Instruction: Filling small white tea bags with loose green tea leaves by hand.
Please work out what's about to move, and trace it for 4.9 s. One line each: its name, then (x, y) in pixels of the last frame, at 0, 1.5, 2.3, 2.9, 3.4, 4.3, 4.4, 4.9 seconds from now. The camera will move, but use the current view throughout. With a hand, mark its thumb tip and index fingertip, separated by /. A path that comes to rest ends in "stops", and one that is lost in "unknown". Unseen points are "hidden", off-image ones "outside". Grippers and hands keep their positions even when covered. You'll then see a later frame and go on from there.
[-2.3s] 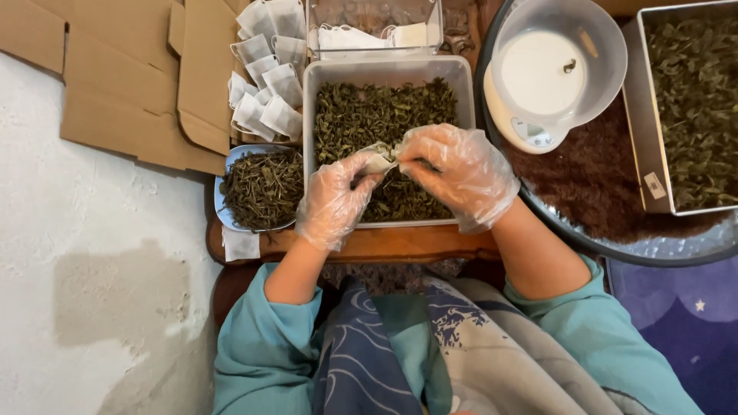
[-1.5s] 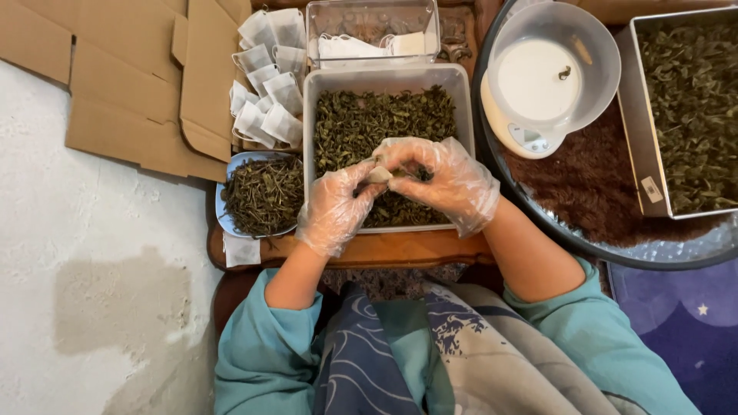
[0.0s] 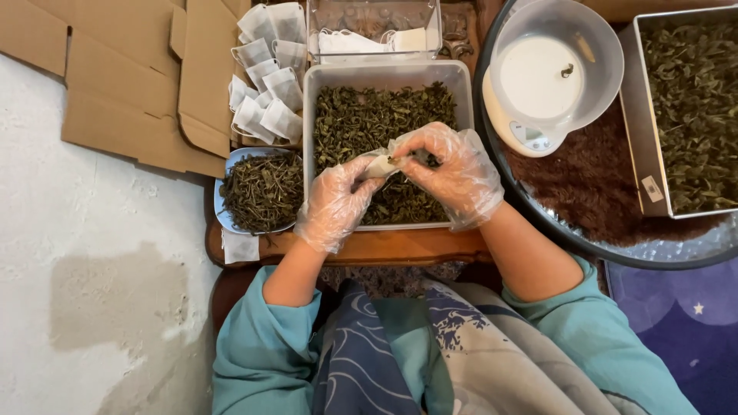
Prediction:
left hand: (386, 175)/(388, 160) (388, 171)/(390, 156) (385, 170)/(382, 162) (384, 165)/(382, 161) (374, 160)/(374, 162) (396, 182)/(401, 171) stops
right hand: (396, 158)/(397, 152) (392, 164)/(397, 162) (388, 170)/(388, 169) (395, 172)/(391, 169) (379, 182)/(376, 172) (386, 173)/(382, 169) stops

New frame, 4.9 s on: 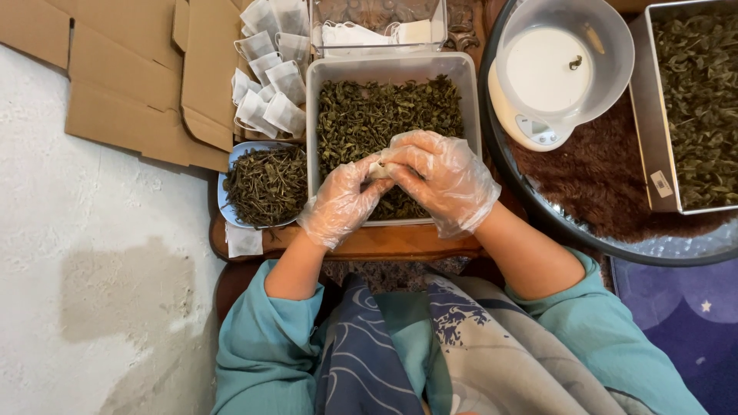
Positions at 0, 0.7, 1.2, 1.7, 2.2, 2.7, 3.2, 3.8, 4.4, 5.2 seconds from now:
left hand: (398, 178)/(405, 162) (398, 175)/(403, 154) (389, 160)/(400, 148) (386, 156)/(398, 154) (392, 165)/(389, 149) (399, 167)/(395, 149) (396, 167)/(389, 153) (386, 161)/(386, 157) (388, 166)/(390, 160) (382, 156)/(396, 149)

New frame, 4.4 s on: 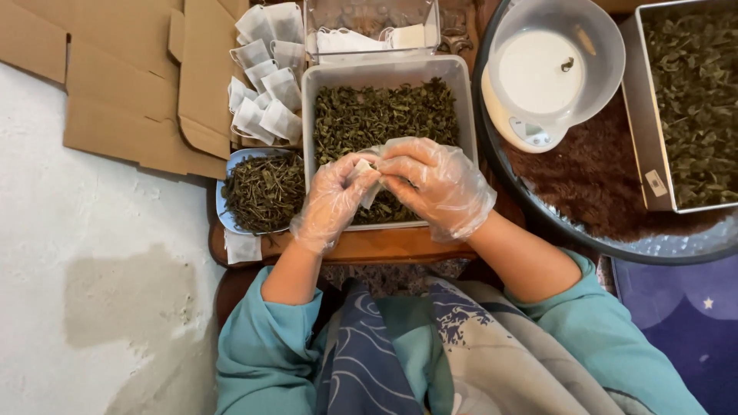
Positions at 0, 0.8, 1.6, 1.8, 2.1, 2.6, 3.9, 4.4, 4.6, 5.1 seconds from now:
small white tea bag: (368, 181) (377, 186) (382, 178) (382, 179) (376, 175) stops
left hand: (383, 171)/(385, 165) (376, 161)/(390, 154) (377, 166)/(386, 157) (377, 163)/(387, 156) (392, 183)/(390, 155) (390, 185)/(393, 171) (394, 173)/(400, 161) (395, 176)/(400, 163) (394, 176)/(400, 166) (390, 176)/(397, 153)

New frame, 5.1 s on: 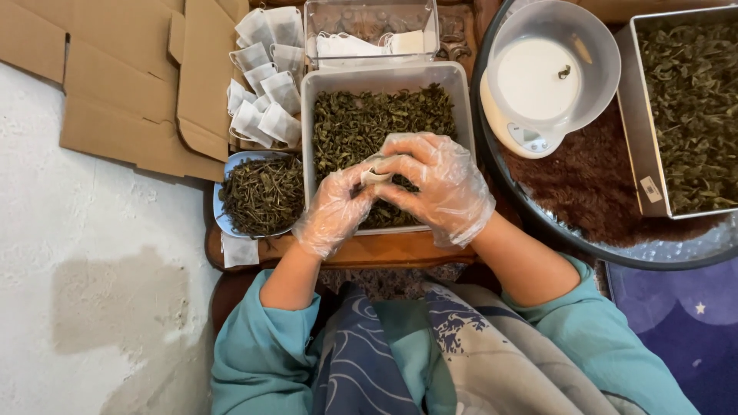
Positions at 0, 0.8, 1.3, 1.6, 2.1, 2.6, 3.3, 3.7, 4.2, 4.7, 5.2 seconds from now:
small white tea bag: (374, 178) (376, 181) (381, 176) (381, 176) (382, 186) (385, 152) (539, 82) (535, 92) stops
left hand: (390, 181)/(397, 158) (395, 184)/(402, 164) (386, 175)/(392, 164) (380, 170)/(382, 164) (382, 172)/(379, 167) (368, 146)/(371, 143) (530, 53)/(534, 50) (521, 120)/(485, 106) (546, 219)/(553, 149) (556, 211)/(547, 146) (569, 203)/(544, 150)
right hand: (373, 182)/(380, 170) (382, 178)/(387, 176) (381, 170)/(386, 168) (388, 163)/(387, 150) (394, 163)/(384, 146) (387, 189)/(394, 171) (422, 190)/(409, 174) (503, 179)/(491, 153) (387, 189)/(387, 161) stops

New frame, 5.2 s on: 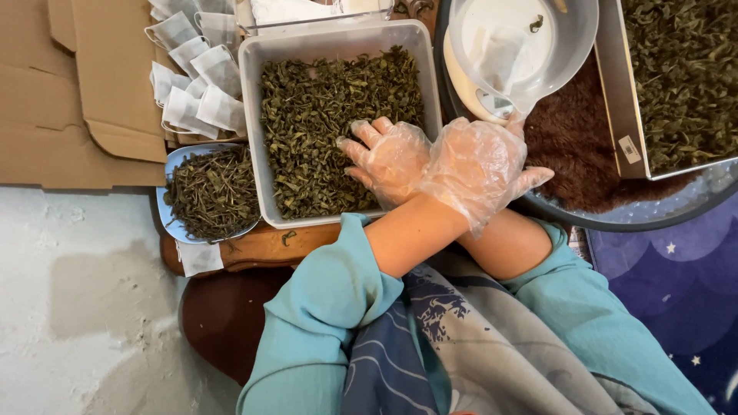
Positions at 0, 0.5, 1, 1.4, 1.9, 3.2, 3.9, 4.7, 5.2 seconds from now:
left hand: (542, 178)/(515, 119) (454, 169)/(432, 117) (375, 150)/(355, 125) stops
right hand: (352, 174)/(349, 144) (355, 176)/(351, 152) (361, 174)/(364, 157) (364, 175)/(363, 156) stops

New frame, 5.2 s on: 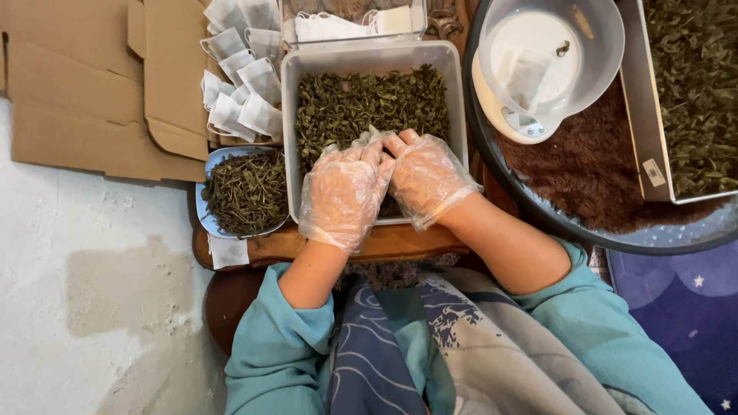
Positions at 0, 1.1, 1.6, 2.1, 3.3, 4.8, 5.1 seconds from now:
small white tea bag: (526, 81) (526, 81) hidden hidden (359, 151) (363, 166) (365, 167)
left hand: (395, 164)/(382, 143) (477, 51)/(506, 22) (529, 52)/(553, 33) (565, 60)/(586, 47) (373, 154)/(354, 146) (378, 168)/(379, 146) (373, 168)/(380, 147)
right hand: (390, 186)/(385, 164) (385, 176)/(371, 145) (382, 173)/(373, 142) (381, 172)/(375, 143) (372, 168)/(373, 155) (370, 159)/(377, 158) (374, 156)/(382, 158)

